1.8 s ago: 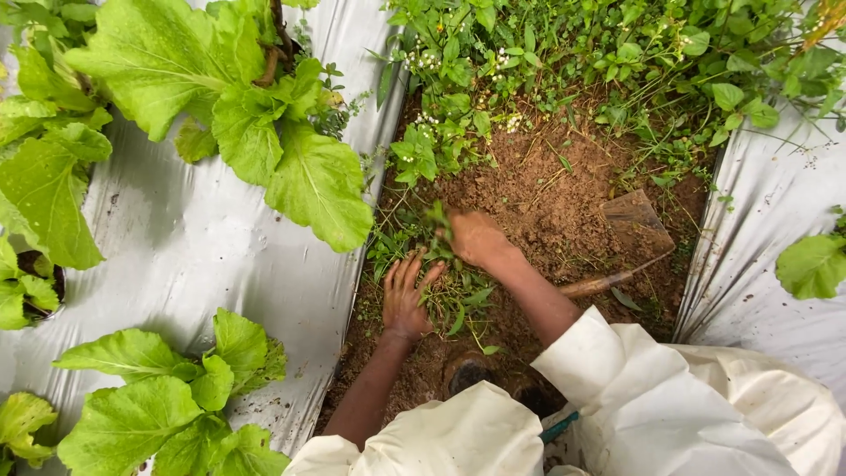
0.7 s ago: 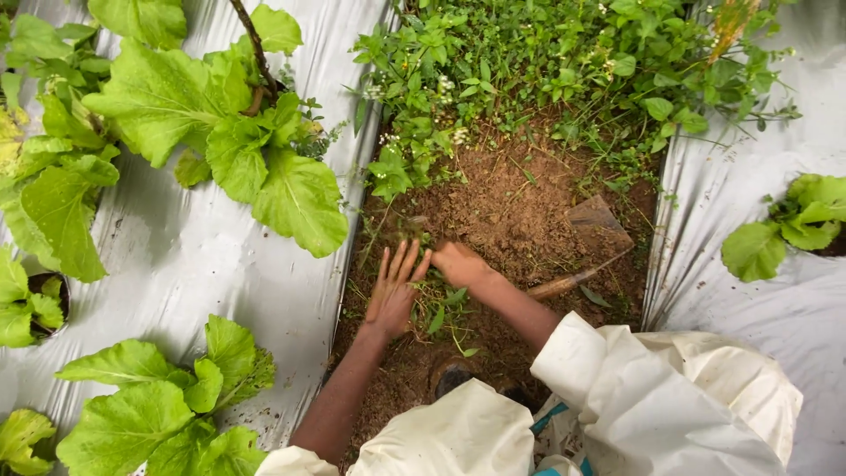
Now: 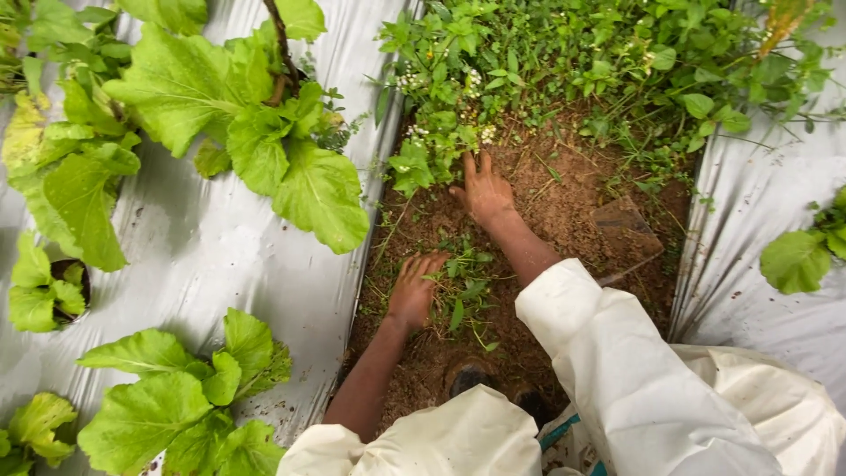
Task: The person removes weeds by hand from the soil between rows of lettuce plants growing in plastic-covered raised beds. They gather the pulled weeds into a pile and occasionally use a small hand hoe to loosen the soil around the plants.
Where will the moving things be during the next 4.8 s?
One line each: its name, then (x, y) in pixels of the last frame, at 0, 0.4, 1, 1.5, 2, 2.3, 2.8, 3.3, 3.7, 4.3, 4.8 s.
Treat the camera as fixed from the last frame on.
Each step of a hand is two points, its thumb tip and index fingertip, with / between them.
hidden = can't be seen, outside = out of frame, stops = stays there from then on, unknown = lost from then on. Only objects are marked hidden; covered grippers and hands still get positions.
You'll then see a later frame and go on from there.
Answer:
right hand: (452, 188)/(470, 155) (466, 192)/(464, 187) (456, 256)/(468, 279) (440, 183)/(444, 163) (489, 163)/(471, 166) (481, 172)/(467, 187) (551, 185)/(530, 204) (531, 195)/(515, 183) (450, 256)/(439, 255) (441, 163)/(436, 152) (460, 141)/(451, 154)

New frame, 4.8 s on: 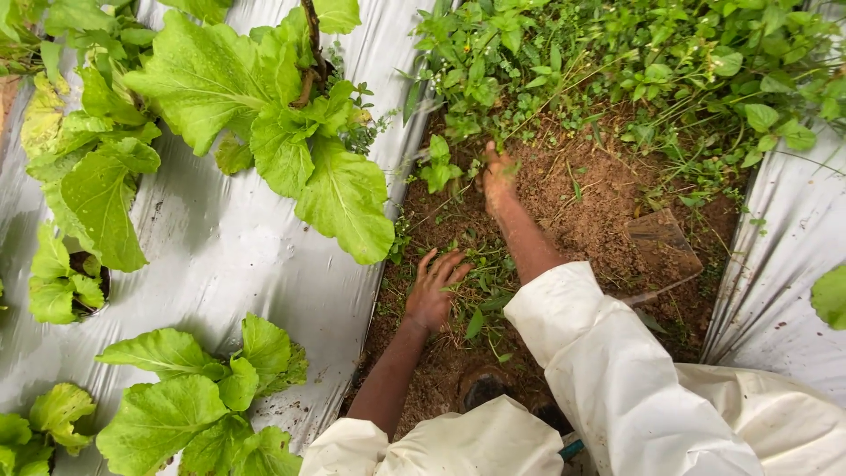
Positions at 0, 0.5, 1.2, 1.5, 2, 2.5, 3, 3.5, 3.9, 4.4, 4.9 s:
right hand: (491, 139)/(480, 152) (565, 195)/(552, 200) (480, 260)/(469, 239) (478, 231)/(485, 208) (455, 160)/(449, 164) (428, 191)/(440, 178) (466, 157)/(469, 152) (462, 193)/(461, 184) (543, 189)/(549, 180) (493, 277)/(477, 266) (480, 203)/(495, 180)

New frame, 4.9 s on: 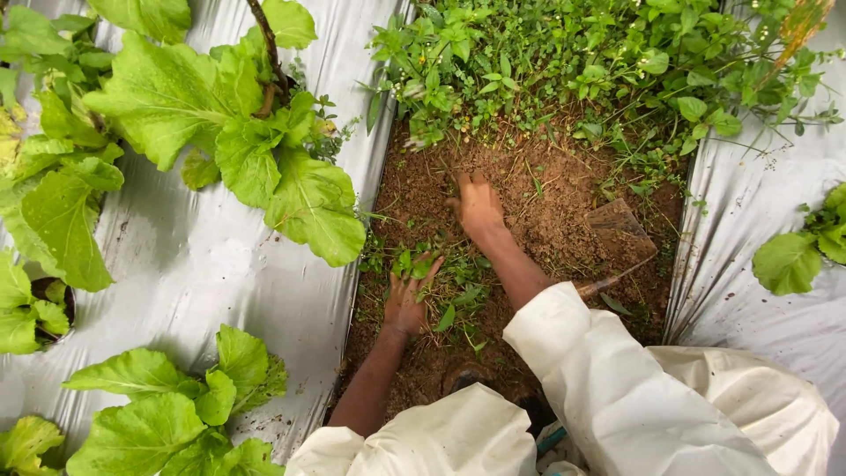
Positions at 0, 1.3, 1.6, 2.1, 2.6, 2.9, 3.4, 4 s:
bunch of pulled green weeds: (447, 284) (441, 285) (443, 283) (446, 280) (437, 287) (439, 286) (434, 295) (434, 297)
left hand: (426, 289)/(442, 257) (415, 298)/(440, 261) (411, 299)/(440, 263) (417, 306)/(439, 266) (419, 297)/(433, 257) (428, 277)/(449, 257) (432, 287)/(454, 272) (429, 285)/(447, 272)
right hand: (445, 203)/(457, 180) (426, 201)/(422, 200) (497, 201)/(497, 201) (478, 193)/(465, 201) (449, 275)/(441, 270) (406, 207)/(413, 182) (337, 163)/(333, 149) (344, 153)/(343, 142)

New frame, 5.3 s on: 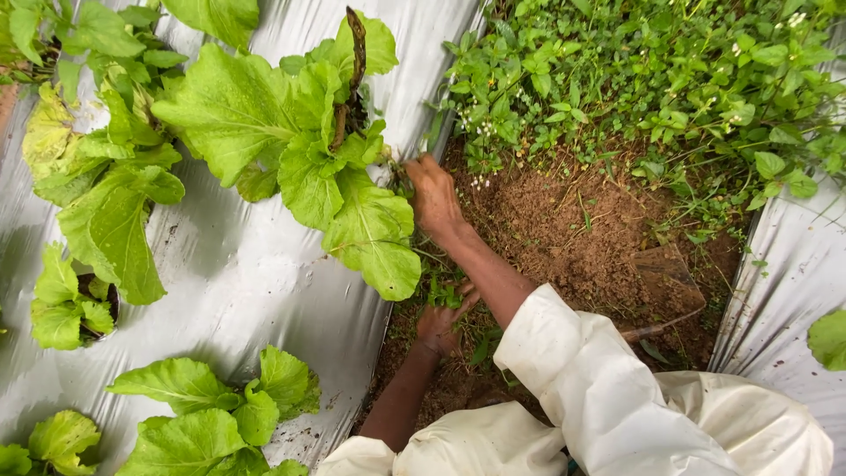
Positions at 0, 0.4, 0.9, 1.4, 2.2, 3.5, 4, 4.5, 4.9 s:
small hand hoe with wooden handle: (669, 303) (669, 303) (669, 303) (669, 303) (669, 303) (669, 303) (651, 300) (628, 266) (600, 266)
bunch of pulled green weeds: (465, 311) (471, 319) (470, 314) (468, 317) (466, 318) (472, 292) (468, 287) (488, 335) (528, 355)
left hand: (465, 306)/(487, 293) (469, 301)/(488, 293) (460, 302)/(484, 285) (469, 304)/(486, 292) (448, 314)/(485, 286) (467, 317)/(471, 292) (443, 319)/(444, 308) (454, 334)/(493, 326) (542, 355)/(515, 302)
right hand: (408, 187)/(405, 176) (404, 168)/(404, 156) (449, 36)/(452, 29) (363, 172)/(364, 127) (407, 81)/(392, 72) (553, 315)/(550, 276) (627, 308)/(618, 315) (622, 280)/(609, 285) (596, 282)/(586, 288)

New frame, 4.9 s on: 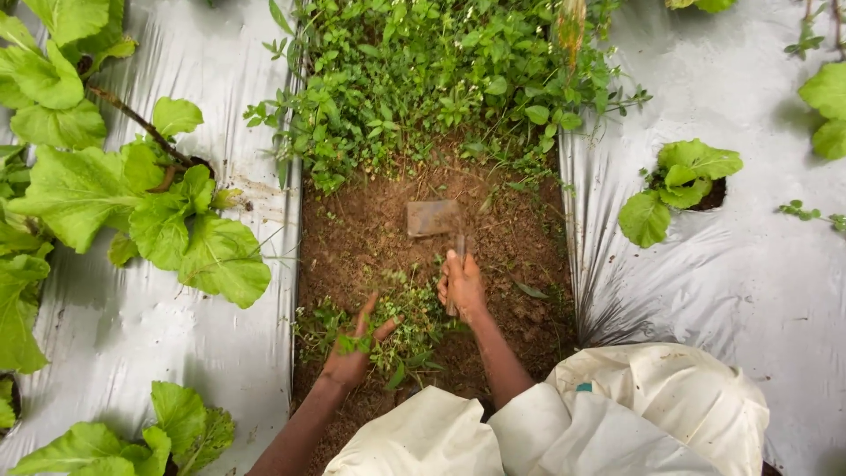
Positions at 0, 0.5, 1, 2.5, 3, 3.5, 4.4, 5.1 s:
small hand hoe with wooden handle: (451, 242) (380, 222) (395, 319) hidden hidden hidden hidden hidden
bunch of pulled green weeds: (390, 328) (390, 339) (384, 350) outside hidden hidden hidden hidden
left hand: (390, 320)/(375, 290) (331, 326)/(376, 335) (359, 360)/(379, 336) unknown
right hand: (449, 255)/(447, 264) (390, 230)/(389, 246) (403, 327)/(414, 353) unknown

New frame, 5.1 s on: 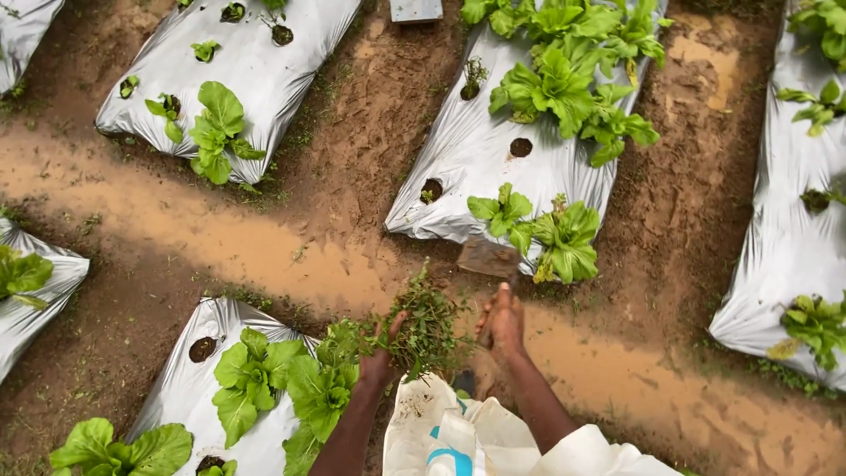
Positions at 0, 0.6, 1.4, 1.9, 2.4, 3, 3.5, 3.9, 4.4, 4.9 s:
small hand hoe with wooden handle: (500, 275) (542, 288) (482, 137) (450, 57) (432, 29) outside outside outside outside outside
bunch of pulled green weeds: (420, 328) (336, 270) (310, 121) outside outside outside outside stops
left hand: (397, 368)/(404, 310) (326, 304)/(317, 295) (306, 139)/(290, 144) outside outside outside outside outside outside outside
right hand: (505, 286)/(492, 301) (540, 286)/(531, 294) unknown

